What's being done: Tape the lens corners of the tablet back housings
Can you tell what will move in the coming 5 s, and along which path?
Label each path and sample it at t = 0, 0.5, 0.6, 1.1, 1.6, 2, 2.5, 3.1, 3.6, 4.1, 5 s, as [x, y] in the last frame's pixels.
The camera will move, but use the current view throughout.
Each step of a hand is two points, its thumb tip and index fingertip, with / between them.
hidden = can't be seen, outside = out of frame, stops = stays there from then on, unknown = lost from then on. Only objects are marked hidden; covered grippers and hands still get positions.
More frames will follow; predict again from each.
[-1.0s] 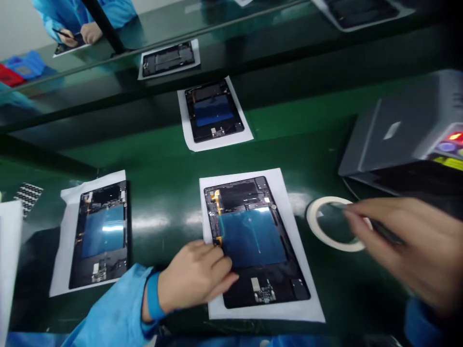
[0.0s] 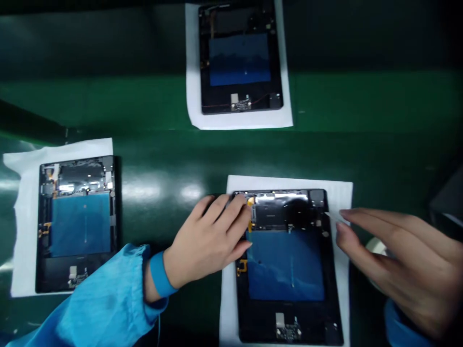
small piece of white tape: [336, 217] [326, 210] [324, 209] [319, 208] [315, 208] [312, 200] [316, 209] stops
small piece of white tape: hidden hidden hidden hidden hidden hidden outside [302, 242] [252, 198] [250, 200] [243, 198]
left hand: [249, 238]/[247, 209] [323, 244]/[315, 230] [323, 244]/[313, 227] [323, 245]/[313, 225] [321, 246]/[311, 222] [314, 230]/[310, 211] [319, 232]/[316, 209] [242, 233]/[239, 209] [243, 235]/[246, 209] [244, 235]/[246, 210] [121, 145]/[124, 127]
right hand: [333, 225]/[329, 213] [336, 215]/[340, 213] [335, 215]/[337, 213] [331, 213]/[334, 211] [327, 216]/[324, 213] [332, 231]/[321, 213] outside [313, 244]/[310, 236] [260, 204]/[258, 202] [257, 204]/[256, 202] [266, 245]/[253, 224]

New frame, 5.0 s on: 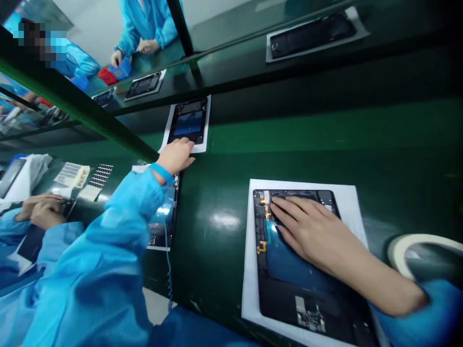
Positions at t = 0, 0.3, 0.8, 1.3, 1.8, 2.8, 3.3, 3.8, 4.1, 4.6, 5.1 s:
black tablet back housing on white sheet: [188, 121] [189, 121] [234, 131] [310, 255] [327, 264] [311, 266] stops
small piece of white tape: outside outside outside outside outside [363, 227] [359, 232] [365, 235] [366, 236] [368, 239] [367, 243]
left hand: [191, 158]/[193, 150] [182, 151]/[184, 146] [220, 152]/[210, 150] [323, 341]/outside [350, 304]/[325, 287] [336, 238]/[345, 221] [347, 224]/[332, 221] [350, 225]/[332, 223] [335, 220]/[325, 224] [357, 228]/[343, 232] [358, 231]/[341, 233]
right hand: [285, 228]/[274, 213] [343, 275]/[330, 258] [345, 270]/[331, 256] outside outside [374, 224]/[344, 209] [371, 230]/[345, 214] [376, 234]/[348, 219] [377, 235]/[352, 221] [377, 235]/[356, 221] [373, 239]/[357, 225]

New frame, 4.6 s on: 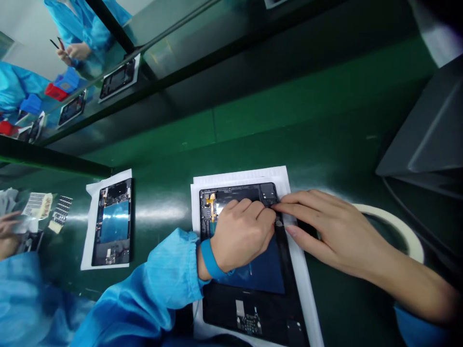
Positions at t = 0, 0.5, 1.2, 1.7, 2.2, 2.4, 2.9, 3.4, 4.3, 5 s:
small piece of white tape: [282, 227] [279, 231] [279, 224] [281, 218] [274, 224] [273, 225] [268, 237] [269, 233] [265, 228] [264, 231]
left hand: [274, 217]/[269, 221] [275, 220]/[267, 223] [263, 210]/[262, 219] [271, 213]/[270, 220] [269, 214]/[268, 220] [267, 214]/[265, 222] [265, 212]/[262, 222] stops
right hand: [287, 222]/[275, 209] [285, 226]/[276, 214] [284, 221]/[273, 208] [286, 219]/[277, 204] [281, 224]/[270, 203] [279, 223]/[268, 204] [274, 233]/[270, 214] [279, 231]/[268, 209] [275, 228]/[273, 213] [274, 230]/[271, 215]

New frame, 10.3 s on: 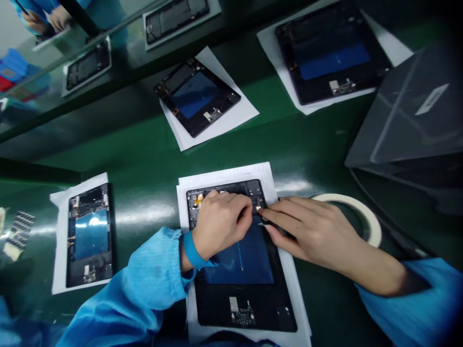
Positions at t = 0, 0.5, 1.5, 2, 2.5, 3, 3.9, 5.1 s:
small piece of white tape: [261, 225] [273, 206] [261, 200] stops
right hand: [269, 222]/[263, 214] [275, 208]/[266, 202] [265, 202]/[262, 201] [262, 202]/[264, 200] [260, 203]/[261, 200] [260, 203]/[261, 199] [263, 204]/[261, 202] [263, 208]/[260, 206]

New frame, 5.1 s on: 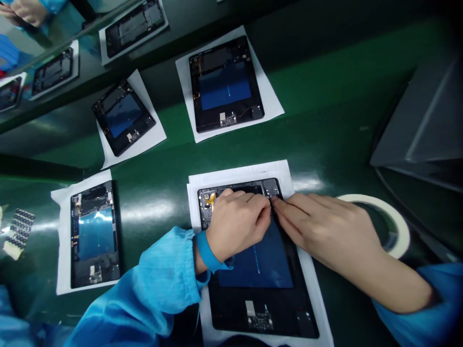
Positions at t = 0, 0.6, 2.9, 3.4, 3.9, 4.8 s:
black tablet back housing on white sheet: [123, 116] [123, 116] [67, 131] [141, 98] [144, 111] [127, 108]
small piece of white tape: hidden hidden hidden hidden [319, 217] outside
left hand: [267, 207]/[262, 214] [268, 202]/[258, 209] [105, 161]/[98, 153] [149, 135]/[154, 135] [162, 155]/[166, 148] [152, 143]/[150, 142]
right hand: [281, 208]/[276, 205] [296, 217]/[282, 206] unknown

